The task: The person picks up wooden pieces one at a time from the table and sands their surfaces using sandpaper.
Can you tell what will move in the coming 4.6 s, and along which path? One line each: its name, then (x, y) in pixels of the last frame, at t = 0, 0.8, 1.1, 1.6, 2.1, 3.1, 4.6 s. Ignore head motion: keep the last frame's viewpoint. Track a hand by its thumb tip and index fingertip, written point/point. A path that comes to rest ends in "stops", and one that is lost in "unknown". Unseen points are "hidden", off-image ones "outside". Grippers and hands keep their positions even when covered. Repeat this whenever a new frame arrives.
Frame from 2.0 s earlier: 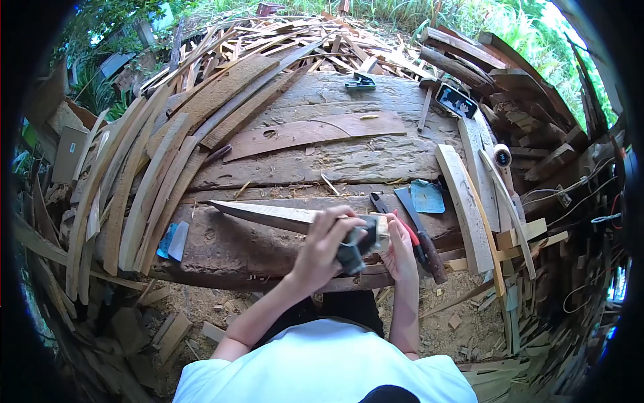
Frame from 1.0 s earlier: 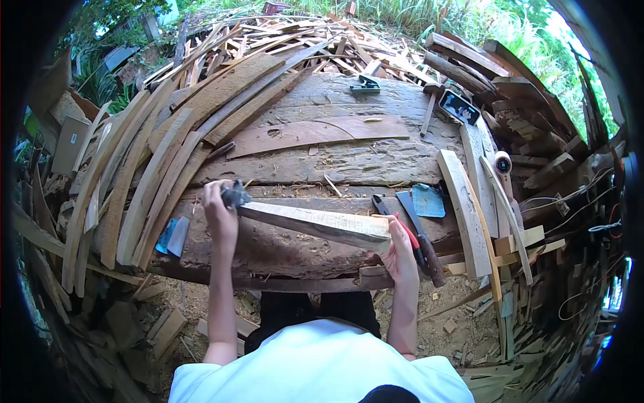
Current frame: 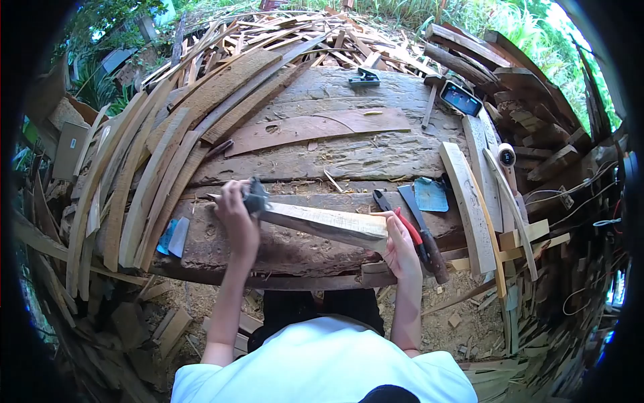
dark gray sandpaper sheet: (255, 198) (225, 190) (257, 201) (378, 243) (294, 213) (251, 207) (286, 210)
tapered wooden piece: (307, 221) (306, 222) (310, 218) (306, 208) (318, 221) (312, 234) (263, 205)
left hand: (255, 208)/(244, 183) (218, 192)/(214, 179) (249, 207)/(244, 190) (370, 249)/(387, 222) (305, 223)/(294, 199) (248, 208)/(241, 190) (214, 233)/(191, 221)
right hand: (390, 218)/(376, 217) (369, 248)/(373, 225) (364, 240)/(373, 237) (398, 220)/(377, 224) (385, 224)/(372, 240) (363, 246)/(367, 255) (389, 216)/(359, 211)

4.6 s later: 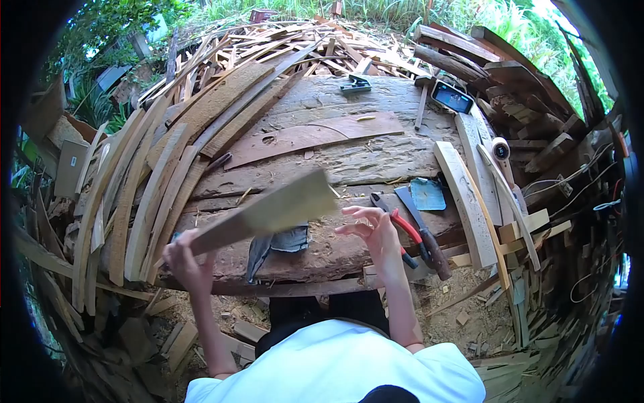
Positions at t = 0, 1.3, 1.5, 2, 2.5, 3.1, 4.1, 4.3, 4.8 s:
tapered wooden piece: (264, 215) (171, 197) stops
left hand: (217, 243)/(194, 232) (231, 281)/(227, 287) (251, 282)/(249, 289) (263, 367)/outside (231, 311)/(389, 371) (258, 284)/(400, 312) (332, 224)/(377, 211) (330, 227)/(371, 210) (344, 248)/(364, 240)
right hand: (385, 216)/(356, 214) (342, 247)/(335, 235) (341, 248)/(335, 235) (344, 246)/(338, 237) (343, 247)/(337, 239) (343, 246)/(336, 239) (344, 249)/(344, 239) stops

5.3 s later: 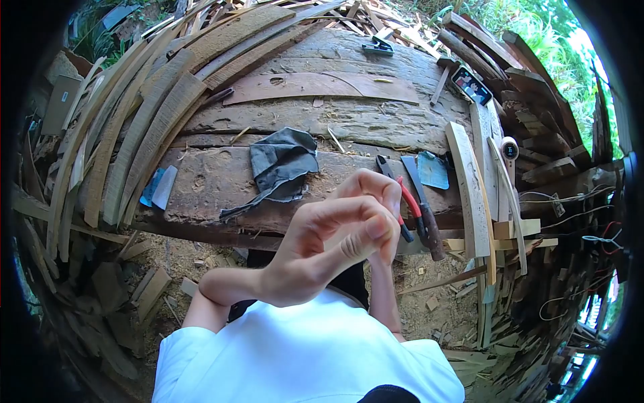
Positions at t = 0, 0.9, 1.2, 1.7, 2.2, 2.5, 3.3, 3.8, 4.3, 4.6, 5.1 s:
pale thick wooden piece with markings: (470, 187) (470, 187) (470, 187) (470, 187) (470, 187) (470, 187) (470, 187) (470, 187) (470, 187) (470, 184) (463, 173)
left hand: (386, 232)/(376, 265) (448, 365)/(443, 327) (439, 391)/(479, 352) (401, 384)/(469, 355) (401, 353)/(483, 341) (414, 326)/(494, 329) (418, 242)/(512, 290) (267, 194)/(253, 191) (259, 183)/(262, 177) (253, 178)/(257, 173) (287, 208)/(272, 171)

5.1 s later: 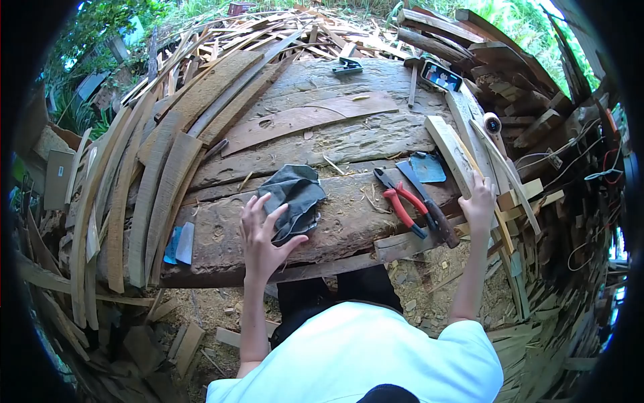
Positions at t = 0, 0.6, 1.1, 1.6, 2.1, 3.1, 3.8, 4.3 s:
dark gray sandpaper sheet: (294, 199) (285, 204) (179, 237) (284, 193) (284, 197) (341, 195) (285, 206) (237, 175)
pale thick wooden piece with markings: (455, 161) (359, 176) (310, 209) (321, 208) (333, 217) (297, 198) stops
left hand: (306, 237)/(284, 207) (267, 218)/(263, 210) (150, 254)/(151, 249) (284, 207)/(278, 193) (305, 211)/(303, 194) (379, 210)/(382, 176) (284, 219)/(285, 188) (225, 186)/(235, 156)
right hand: (466, 201)/(477, 171) (405, 228)/(403, 183) (365, 237)/(351, 202) (360, 232)/(350, 203) (389, 247)/(390, 222) (371, 202)/(385, 170) (360, 205)/(377, 172) (360, 206)/(376, 172)

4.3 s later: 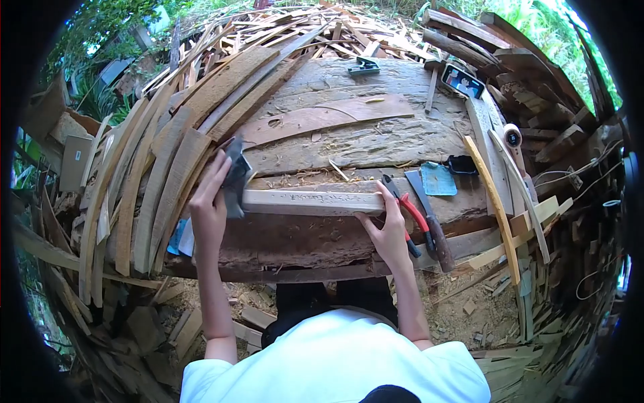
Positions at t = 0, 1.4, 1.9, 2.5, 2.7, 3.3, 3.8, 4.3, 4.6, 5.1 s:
dark gray sandpaper sheet: (235, 177) (366, 197) (261, 184) (335, 188) (252, 183) (362, 194) (222, 186) (332, 189) (219, 183) (311, 187)
pale thick wooden piece with markings: (302, 203) (300, 203) (299, 201) (296, 201) (299, 201) (294, 201) (294, 202) (288, 201) (292, 202) (283, 202)
left hand: (222, 187)/(231, 160) (380, 225)/(393, 201) (270, 211)/(279, 185) (336, 220)/(352, 194) (257, 207)/(264, 182) (367, 224)/(380, 198) (232, 204)/(236, 181) (329, 222)/(347, 198) (225, 207)/(229, 184) (313, 218)/(327, 191)
right hand: (359, 216)/(379, 182) (369, 214)/(396, 178) (358, 217)/(390, 178) (359, 218)/(390, 179) (358, 216)/(389, 177) (363, 220)/(387, 180) (358, 215)/(374, 184) stops

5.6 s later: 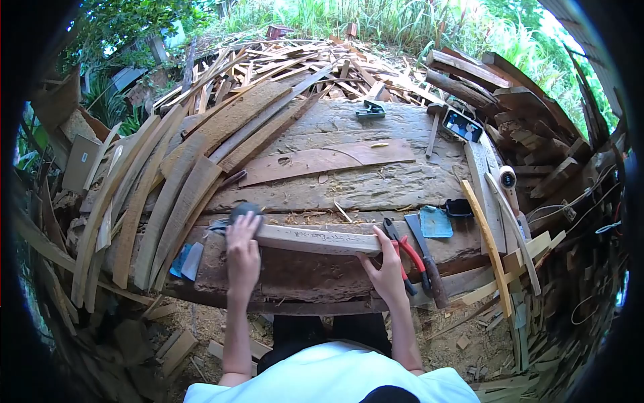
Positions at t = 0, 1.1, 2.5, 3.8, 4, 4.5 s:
dark gray sandpaper sheet: (245, 218) (349, 233) (232, 214) (231, 219) (245, 218) (346, 233)
left hand: (250, 237)/(257, 216) (353, 257)/(367, 231) (240, 237)/(243, 215) (237, 240)/(242, 216) (252, 236)/(259, 214) (347, 258)/(361, 236)

